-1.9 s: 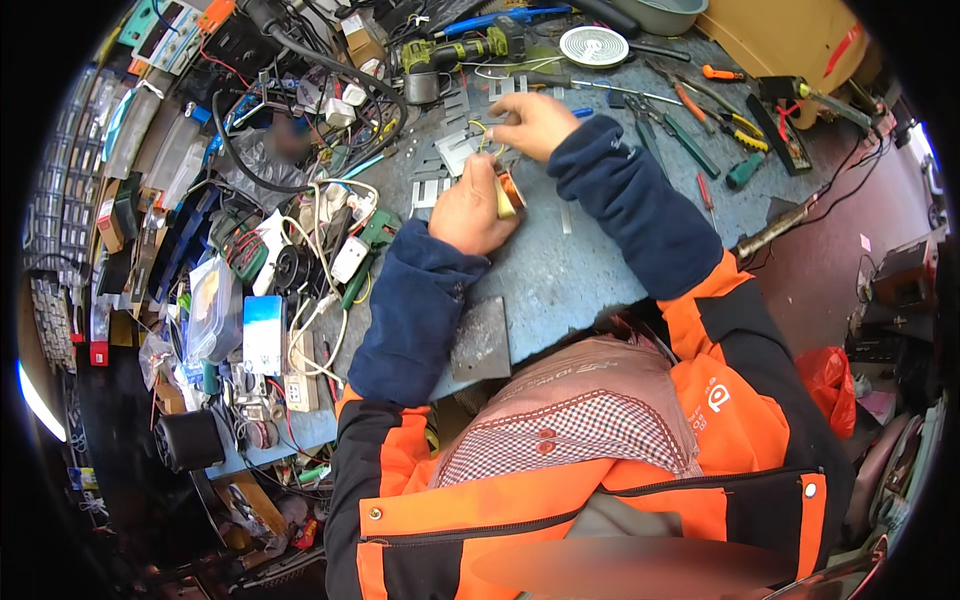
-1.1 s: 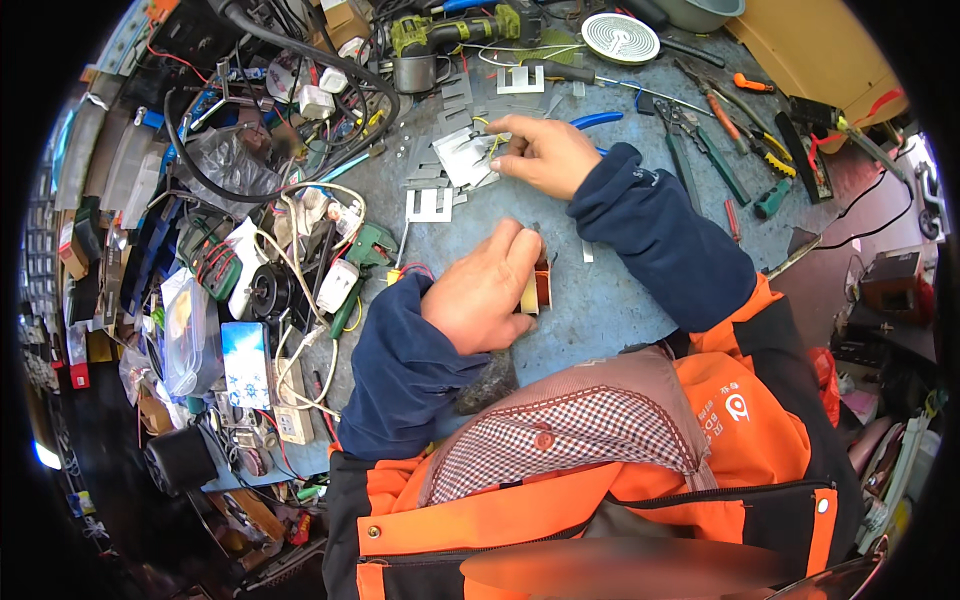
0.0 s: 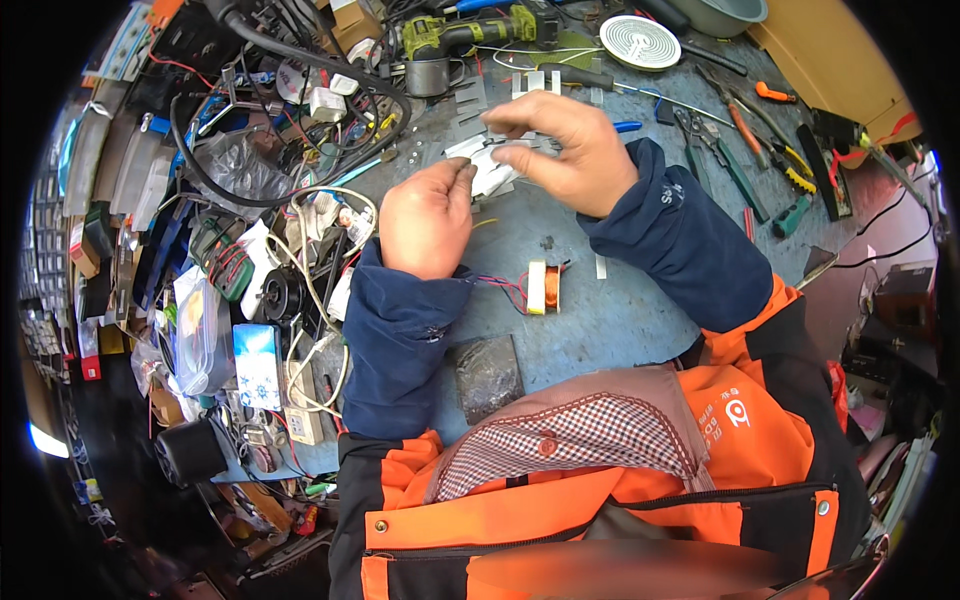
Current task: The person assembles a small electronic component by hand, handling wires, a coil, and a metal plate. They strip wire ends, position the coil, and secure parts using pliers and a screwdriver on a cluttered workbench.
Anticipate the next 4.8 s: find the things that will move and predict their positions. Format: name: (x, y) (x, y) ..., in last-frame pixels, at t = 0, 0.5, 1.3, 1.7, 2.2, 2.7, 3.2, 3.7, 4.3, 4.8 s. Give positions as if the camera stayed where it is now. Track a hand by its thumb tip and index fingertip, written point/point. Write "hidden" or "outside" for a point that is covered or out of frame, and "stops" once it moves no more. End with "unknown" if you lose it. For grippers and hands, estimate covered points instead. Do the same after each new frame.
thin yellow wire: (468, 195) (481, 174) (476, 163) (482, 165) (474, 167) (486, 170) (485, 174) (460, 175) (501, 208) (472, 238)
left hand: (469, 170)/(466, 161) (470, 179)/(473, 178) (464, 174)/(461, 173) (474, 176)/(470, 169) (469, 177)/(465, 172) (485, 175)/(479, 153) (479, 183)/(475, 180) (465, 174)/(455, 182) (500, 213)/(489, 215) (468, 245)/(468, 240)
right hand: (501, 159)/(488, 123) (489, 166)/(489, 165) (494, 159)/(482, 142) (500, 160)/(489, 165) (509, 153)/(501, 161) (509, 154)/(501, 161) (506, 166)/(497, 172) (559, 90)/(542, 90) (550, 152)/(545, 115) (558, 311)/(546, 268)

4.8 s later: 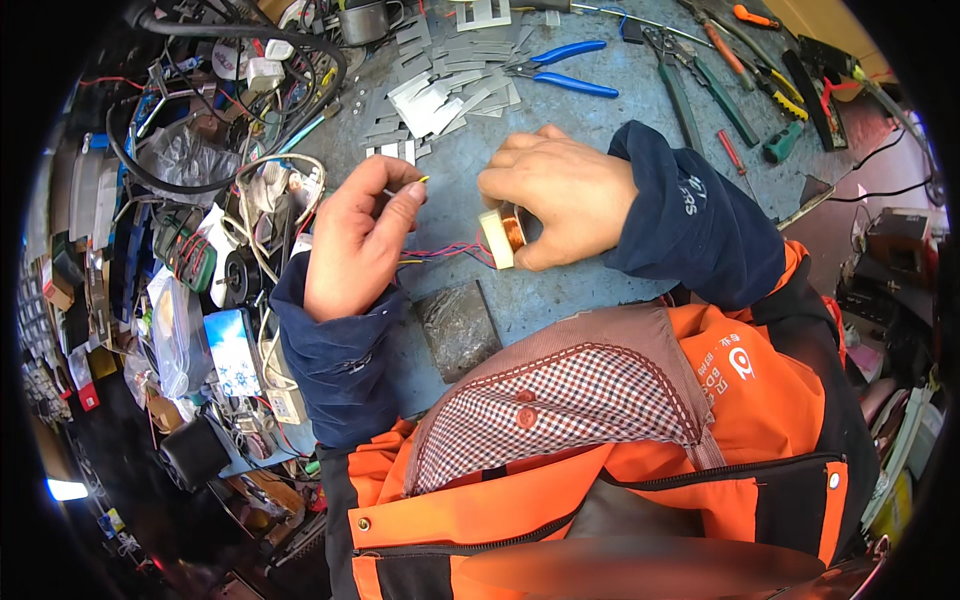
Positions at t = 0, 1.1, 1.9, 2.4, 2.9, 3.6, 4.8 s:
copper transformer coil on white bobbin: (504, 235) (501, 189) stops
thin yellow wire: (420, 181) (361, 164) stops
amber insulating tape strip: hidden hidden hidden hidden (606, 250) (515, 277) (574, 379)
red tape strip: hidden hidden hidden hidden (631, 276) (701, 274) (743, 243)
left hand: (418, 190)/(418, 185) (300, 176)/(283, 137) (419, 354)/(414, 345) (468, 352)/(477, 315) (585, 289)/(604, 236) (567, 315)/(565, 291) (594, 367)/(602, 373)
right hand: (527, 251)/(510, 205) (487, 90)/(496, 56) unknown

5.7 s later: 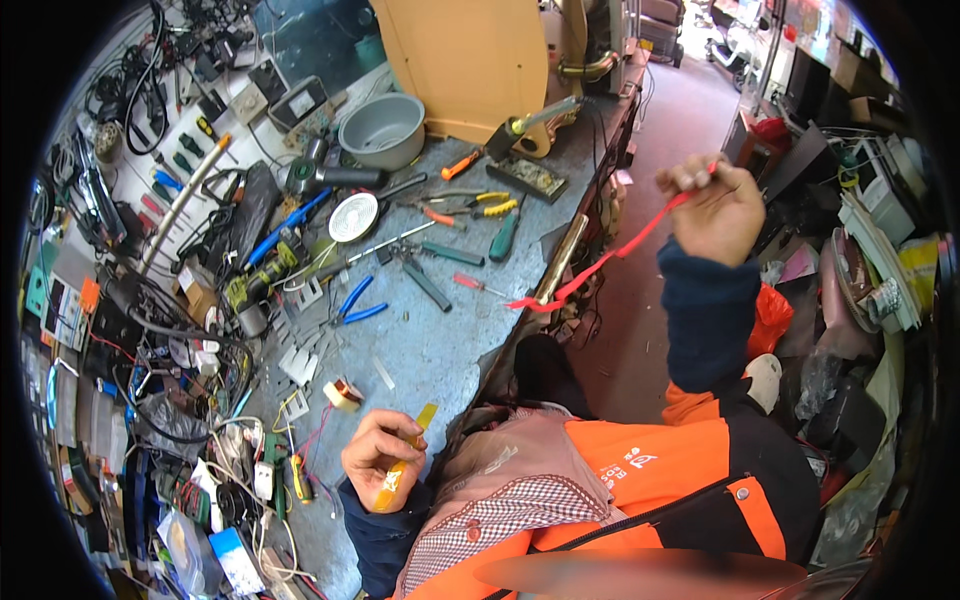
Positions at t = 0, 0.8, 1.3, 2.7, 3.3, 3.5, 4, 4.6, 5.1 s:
amber insulating tape strip: (405, 454) (346, 449) (342, 425) (347, 391) (367, 397) (370, 400) (371, 401) (378, 408) (387, 421)
red tape strip: (615, 253) (599, 135) (587, 133) stops
left hand: (422, 453)/(412, 456) (358, 451)/(346, 454) (342, 421)/(340, 414) (333, 399)/(337, 393) (336, 368)/(339, 371) (339, 369)/(343, 373) (342, 368)/(347, 374) (344, 376)/(350, 378) (353, 374)/(354, 377)
right hand: (720, 166)/(714, 170) (546, 30)/(553, 22) (491, 162)/(471, 154) (359, 392)/(365, 394) (366, 406)/(376, 413) (369, 409)/(379, 417) stops

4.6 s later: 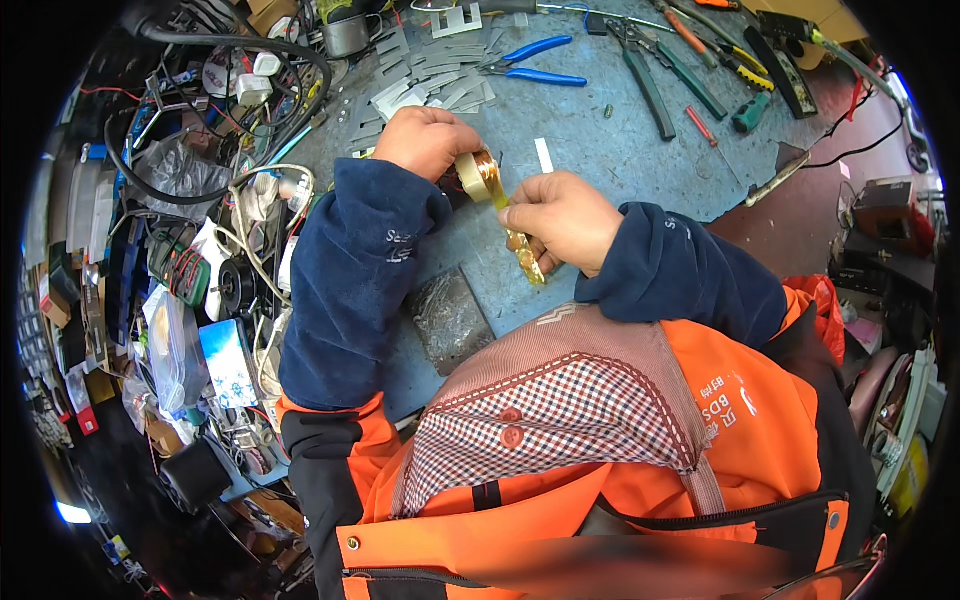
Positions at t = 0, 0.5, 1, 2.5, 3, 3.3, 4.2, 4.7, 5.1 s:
copper transformer coil on white bobbin: (478, 174) (482, 186) (478, 186) (423, 181) (414, 189) (421, 168) (421, 159) (428, 160) (432, 162)
amber insulating tape strip: (504, 207) (510, 229) (512, 232) (429, 181) (420, 190) (426, 174) (429, 156) stops
left hand: (472, 144)/(476, 150) (490, 148)/(486, 152) (480, 212)/(483, 164) (370, 168)/(416, 146) (366, 171)/(426, 156) (373, 152)/(414, 130) (414, 168)/(430, 140) (419, 164)/(430, 139) (416, 161)/(426, 146)
right hand: (501, 215)/(509, 229) (499, 211)/(503, 224) (498, 210)/(504, 223) (456, 193)/(461, 198) (456, 199)/(453, 195) (457, 182)/(458, 176) (465, 148)/(460, 153) (460, 154)/(457, 164) (461, 155)/(456, 164)

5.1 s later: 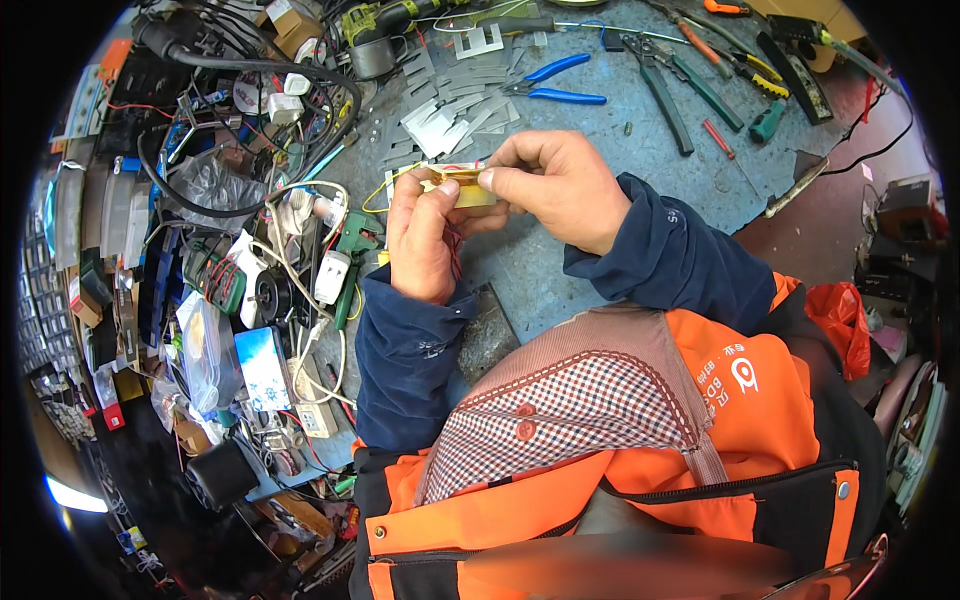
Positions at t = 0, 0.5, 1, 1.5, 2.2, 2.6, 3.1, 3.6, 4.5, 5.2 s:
copper transformer coil on white bobbin: (459, 186) (459, 184) (462, 186) (465, 199) (452, 191) (459, 187) (459, 188) (466, 213) (508, 220) (508, 220)
thin yellow wire: (374, 193) (374, 193) (374, 193) (374, 193) (374, 193) (374, 193) (374, 193) (383, 187) (399, 174) (341, 157)
amber insulating tape strip: (461, 178) (462, 180) (463, 177) (463, 187) (454, 188) (458, 192) (464, 197) (470, 202) (518, 214) (518, 214)
left hand: (444, 183)/(454, 168) (453, 186)/(452, 168) (460, 185)/(455, 171) (464, 187)/(469, 180) (446, 191)/(466, 168) (478, 197)/(458, 164) (480, 195)/(456, 167) (444, 202)/(469, 178) (412, 185)/(410, 171) (342, 185)/(346, 175)
right hand: (487, 177)/(482, 185) (490, 181)/(493, 182) (492, 171)/(505, 160) (497, 191)/(488, 179) (517, 175)/(506, 153) (500, 197)/(484, 168) (497, 197)/(480, 175) (492, 235)/(473, 180) (546, 192)/(541, 158) (530, 166)/(528, 170)

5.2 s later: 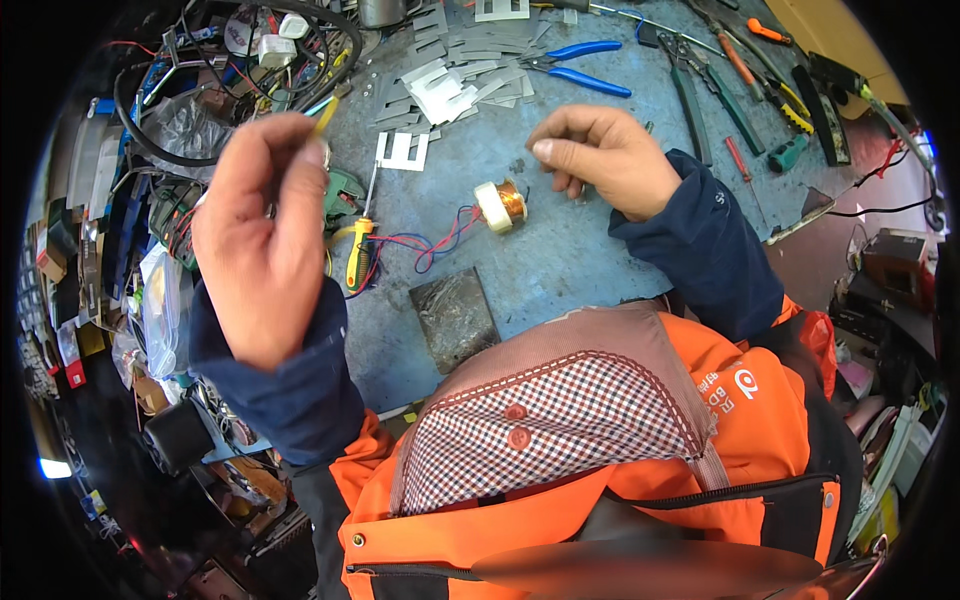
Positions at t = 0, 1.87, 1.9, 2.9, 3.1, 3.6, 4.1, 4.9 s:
thin yellow wire: (324, 118) (511, 189) stops
left hand: (322, 151)/(327, 139) (506, 201)/(502, 189) stops
right hand: (534, 150)/(529, 153) (532, 190)/(529, 193) (533, 193)/(530, 193) (530, 186)/(523, 182) (522, 176)/(517, 186) (524, 180)/(517, 180) (538, 166)/(534, 165) (532, 178)/(526, 186)

